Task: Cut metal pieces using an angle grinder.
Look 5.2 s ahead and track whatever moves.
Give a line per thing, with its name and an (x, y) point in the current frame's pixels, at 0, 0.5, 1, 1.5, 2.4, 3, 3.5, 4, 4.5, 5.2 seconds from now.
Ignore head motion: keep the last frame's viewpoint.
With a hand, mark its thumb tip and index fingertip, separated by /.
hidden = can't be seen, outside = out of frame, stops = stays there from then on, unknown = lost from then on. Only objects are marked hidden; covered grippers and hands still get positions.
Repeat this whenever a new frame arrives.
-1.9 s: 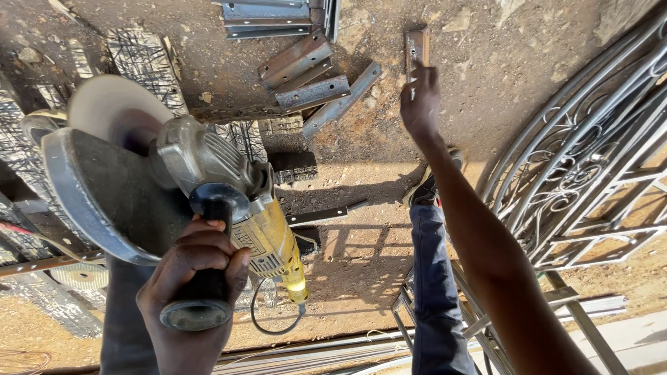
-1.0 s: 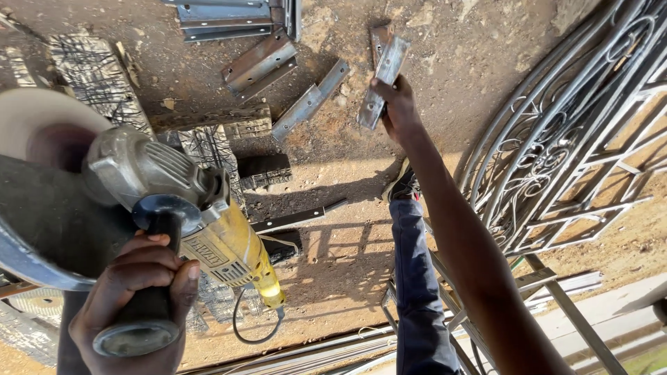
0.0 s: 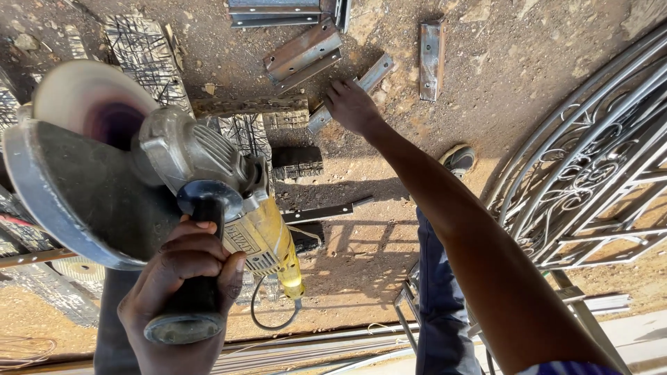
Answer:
yellow angle grinder: (214, 179) (215, 184) (242, 191) (222, 188) (230, 191) (227, 189) (231, 188) (235, 183) (236, 181) (229, 186)
grey drilled angle iron piece: (325, 114) (436, 63) (429, 55) (432, 55) (432, 55) (432, 55) hidden hidden hidden hidden
grey drilled angle iron piece: (375, 73) (375, 73) (375, 73) (370, 84) (399, 77) (410, 73) (426, 60) (427, 56) (427, 59) (423, 51)
left hand: (238, 259)/(219, 281) (234, 258)/(212, 283) (252, 263)/(232, 281) (231, 260)/(209, 282) (242, 265)/(223, 286) (234, 259)/(215, 282) (243, 257)/(222, 279) (243, 254)/(222, 276) (244, 251)/(225, 274) (245, 258)/(224, 277)
right hand: (334, 108)/(327, 95) (426, 97)/(443, 83) (414, 82)/(435, 65) (365, 84)/(360, 88) (391, 82)/(416, 65) (411, 73)/(413, 52) (425, 62)/(445, 43) (415, 67)/(434, 53) (417, 74)/(439, 57) (408, 58)/(444, 35)

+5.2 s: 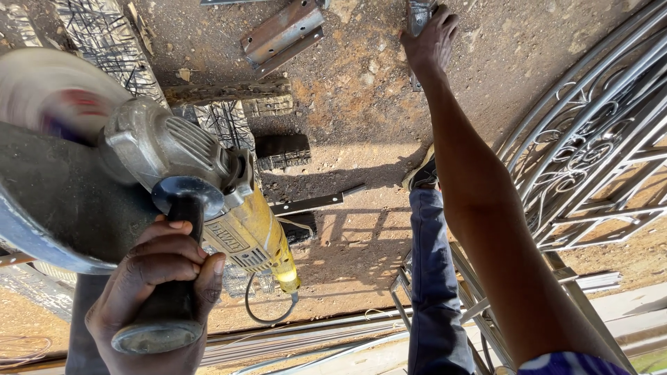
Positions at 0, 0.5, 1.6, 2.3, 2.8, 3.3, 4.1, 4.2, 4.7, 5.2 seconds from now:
yellow angle grinder: (198, 177) (195, 172) (184, 178) (98, 180) (134, 174) (195, 178) (149, 185) (144, 182) (149, 177) (180, 183)
grey drilled angle iron piece: (418, 23) (418, 25) (419, 40) (419, 40) (419, 40) hidden hidden hidden hidden hidden
rusty brown angle iron piece: (281, 30) (281, 30) (281, 30) (262, 24) (324, 42) (424, 64) (406, 56) (412, 32) (412, 32) hidden
rust-streaked angle iron piece: (291, 52) (291, 52) (291, 52) (291, 52) (291, 52) (291, 52) (291, 52) (291, 52) (299, 55) (423, 74)
left hand: (220, 257)/(195, 280) (212, 253)/(190, 278) (210, 266)/(180, 294) (133, 273)/(103, 301) (157, 264)/(127, 293) (205, 258)/(182, 276) (177, 269)/(146, 296) (167, 269)/(138, 298) (167, 264)/(135, 290) (193, 259)/(169, 280)
right hand: (403, 34)/(440, 7) (413, 40)/(434, 17) (407, 41)/(451, 12) (292, 54)/(264, 23) (358, 72)/(349, 56) (427, 62)/(429, 57) (416, 54)/(433, 40) (395, 56)/(401, 31) (328, 73)/(318, 66) (419, 82)/(434, 83)

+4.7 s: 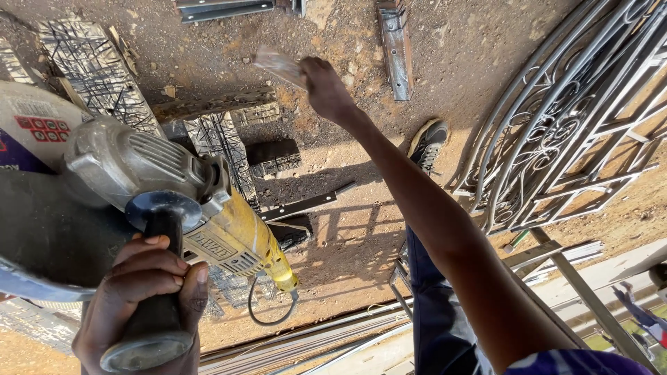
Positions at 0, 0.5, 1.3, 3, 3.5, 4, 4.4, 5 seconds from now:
yellow angle grinder: (175, 192) (198, 195) (200, 189) (163, 201) (127, 193) (150, 197) (187, 196) (231, 186)
rust-streaked angle iron piece: (283, 69) (398, 76) (394, 68) (393, 64) (393, 64) (393, 64) hidden hidden
blue-grey angle iron piece: hidden hidden hidden hidden hidden (310, 20) (404, 73) (383, 64)
left hand: (199, 266)/(174, 291) (217, 262)/(199, 282) (223, 256)/(204, 280) (204, 276)/(189, 296) (176, 270)/(153, 297) (184, 275)/(160, 297) (208, 263)/(190, 286) (242, 254)/(226, 275)
right hand: (310, 83)/(301, 77) (395, 83)/(408, 83) (384, 73)/(404, 66) (334, 47)/(343, 22) unknown

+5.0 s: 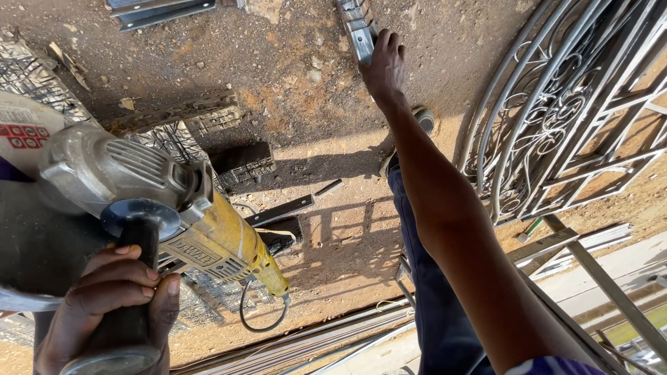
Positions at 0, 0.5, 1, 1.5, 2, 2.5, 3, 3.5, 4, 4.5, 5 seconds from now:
yellow angle grinder: (154, 200) (164, 216) (528, 372) outside (510, 223) (455, 166) (421, 115) (400, 89) (408, 69) (407, 71) (423, 62)
left hand: (170, 274)/(151, 299) (187, 291)/(167, 318) unknown
right hand: (367, 65)/(379, 36) (313, 112)/(320, 100) (487, 369)/outside (575, 368)/outside (484, 339)/(429, 356) (457, 306)/(408, 329) (449, 229)/(419, 248) (422, 202)/(426, 230) (436, 177)/(435, 209) (457, 165)/(451, 189) (484, 150)/(488, 176)

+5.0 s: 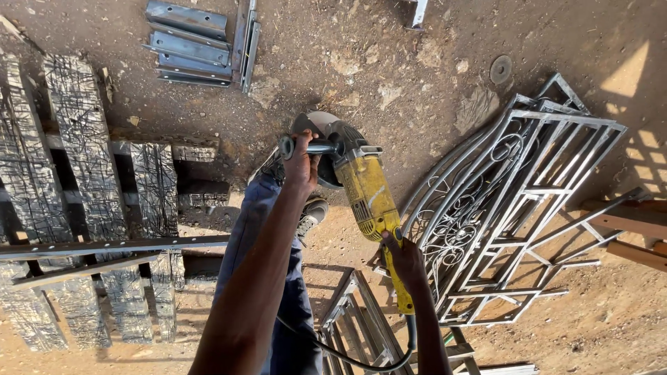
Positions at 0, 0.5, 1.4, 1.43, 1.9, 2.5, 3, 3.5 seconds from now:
yellow angle grinder: (355, 165) (363, 158) (352, 158) (353, 158) (344, 155) (339, 150) (352, 193) (352, 171)
left hand: (312, 131)/(302, 141) (320, 130)/(312, 139) (318, 117)/(309, 125) (318, 117)/(309, 125) (307, 118)/(295, 126) (298, 111)/(289, 120) (308, 162)/(300, 163) (310, 137)/(302, 141)
right hand: (381, 233)/(384, 256) (397, 220)/(401, 239) (374, 218)/(376, 242) (372, 218)/(374, 243) (366, 221)/(366, 239) (359, 221)/(358, 238) (377, 276)/(371, 285) (373, 246)/(376, 268)

